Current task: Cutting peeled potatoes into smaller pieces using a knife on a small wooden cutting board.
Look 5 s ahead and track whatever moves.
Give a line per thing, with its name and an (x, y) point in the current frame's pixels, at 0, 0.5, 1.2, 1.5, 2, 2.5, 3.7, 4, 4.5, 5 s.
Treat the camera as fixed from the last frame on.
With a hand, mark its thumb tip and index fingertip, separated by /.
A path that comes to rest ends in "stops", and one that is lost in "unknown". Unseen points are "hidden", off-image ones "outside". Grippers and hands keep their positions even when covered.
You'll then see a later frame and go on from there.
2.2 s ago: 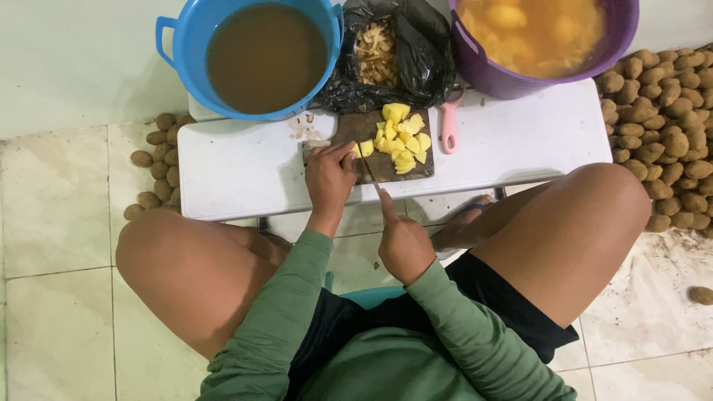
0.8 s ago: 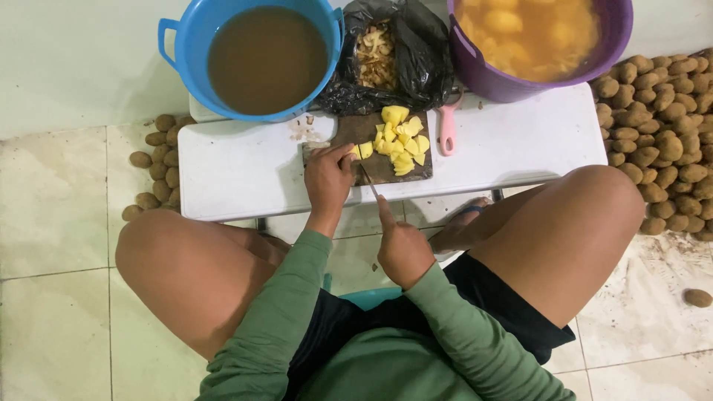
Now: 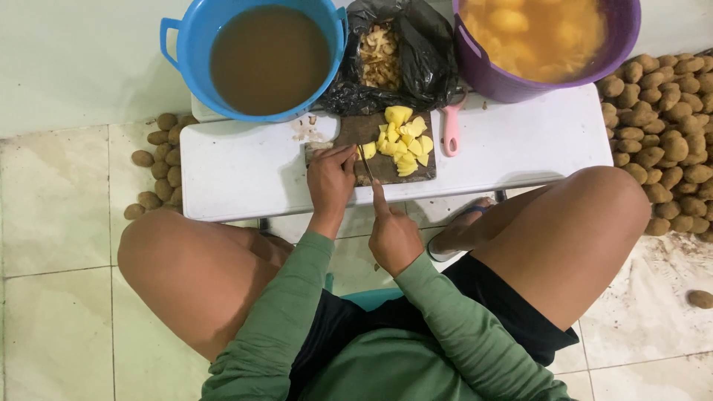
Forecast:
small kitchen knife: (369, 172) (368, 176) (369, 173) (365, 169) (374, 181) (367, 174) (366, 175) (363, 172) (371, 188) (366, 175)
right hand: (382, 220)/(377, 182) (380, 228)/(376, 187) (382, 221)/(378, 183) (374, 215)/(371, 174) (392, 231)/(385, 194) (379, 223)/(375, 183) (379, 226)/(375, 186) (373, 221)/(371, 181) (386, 242)/(380, 201) (380, 223)/(375, 185)

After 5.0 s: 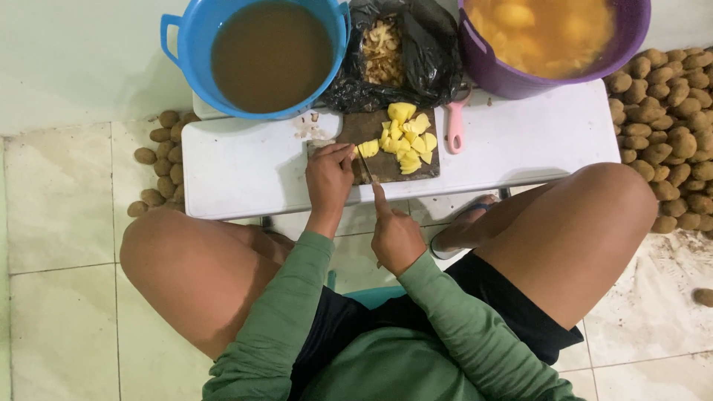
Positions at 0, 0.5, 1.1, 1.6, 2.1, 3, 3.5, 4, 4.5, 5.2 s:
right hand: (383, 221)/(377, 183) (377, 222)/(375, 181) (385, 238)/(379, 194) (382, 222)/(378, 184) (374, 214)/(369, 176) (377, 221)/(373, 183) (382, 239)/(375, 197) (379, 225)/(372, 186) (378, 232)/(372, 189) (377, 225)/(372, 186)

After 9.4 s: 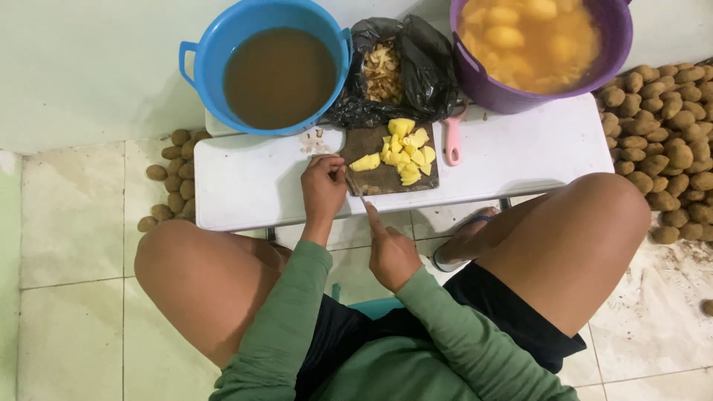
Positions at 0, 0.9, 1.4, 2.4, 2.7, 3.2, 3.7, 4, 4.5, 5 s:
small kitchen knife: (359, 193) (377, 193) (376, 181) (385, 182) (389, 181) (387, 182) (378, 173) (381, 166) (386, 166) (393, 158)
peeled potato wedge: (365, 163) (374, 166) (383, 161) (383, 161) (383, 161) (383, 161) (383, 161) (383, 161) hidden hidden
peeled potato chunk: (401, 127) (401, 127) (401, 127) (402, 129) (402, 129) (394, 112) (345, 157) (358, 160) (362, 158) (358, 142)
left hand: (342, 167)/(341, 163) (340, 168)/(343, 163) (339, 167)/(342, 163) (389, 122)/(413, 120) (394, 123)/(413, 120) (395, 127)/(404, 99) (349, 172)/(345, 142) (357, 174)/(361, 147) (363, 169)/(362, 147) (358, 153)/(358, 140)
right hand: (379, 241)/(370, 205) (394, 242)/(388, 206) (386, 226)/(385, 189) (395, 219)/(392, 188) (399, 219)/(394, 187) (396, 219)/(392, 187) (385, 209)/(384, 179) (388, 202)/(389, 176) (398, 195)/(398, 167) (404, 183)/(407, 161)

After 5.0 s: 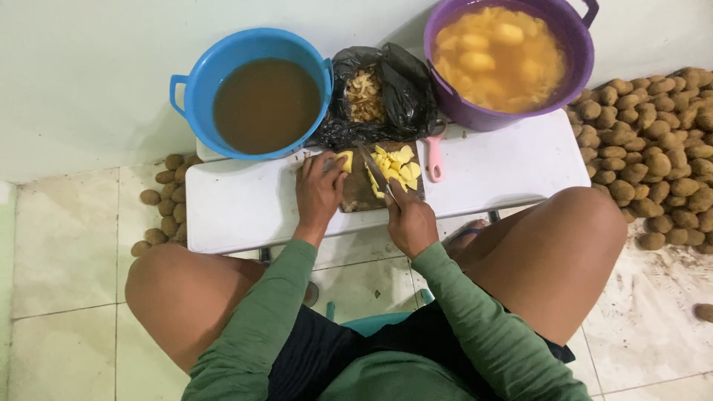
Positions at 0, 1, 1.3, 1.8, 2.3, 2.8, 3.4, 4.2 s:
small kitchen knife: (378, 176) (377, 184) (379, 189) (382, 189) (368, 194) (369, 199) (363, 193) (374, 205)
peeled potato chunk: (344, 162) (346, 169) (348, 168) (349, 189) (353, 183) stops
left hand: (345, 172)/(345, 160) (355, 182)/(343, 166) (353, 176)/(343, 165) (364, 193)/(348, 182) (353, 188)/(354, 179) (356, 184)/(352, 180) (355, 184)/(351, 181) (351, 188)/(348, 177)
right hand: (389, 200)/(391, 179) (391, 209)/(392, 190) (389, 211)/(391, 192) (393, 210)/(393, 190) (384, 238)/(379, 204) (379, 241)/(377, 206) (372, 234)/(370, 201) (394, 255)/(389, 218)

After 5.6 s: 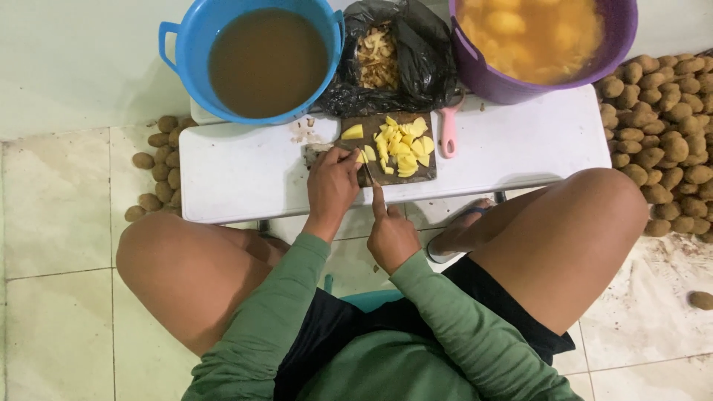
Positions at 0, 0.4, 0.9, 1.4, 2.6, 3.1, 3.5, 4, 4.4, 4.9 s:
right hand: (382, 229)/(379, 186) (395, 229)/(390, 190) (388, 222)/(385, 186) (384, 222)/(383, 185) (388, 231)/(386, 192) (381, 224)/(380, 187) (374, 214)/(372, 177) (386, 228)/(384, 190) (378, 221)/(376, 185) (378, 227)/(376, 188)

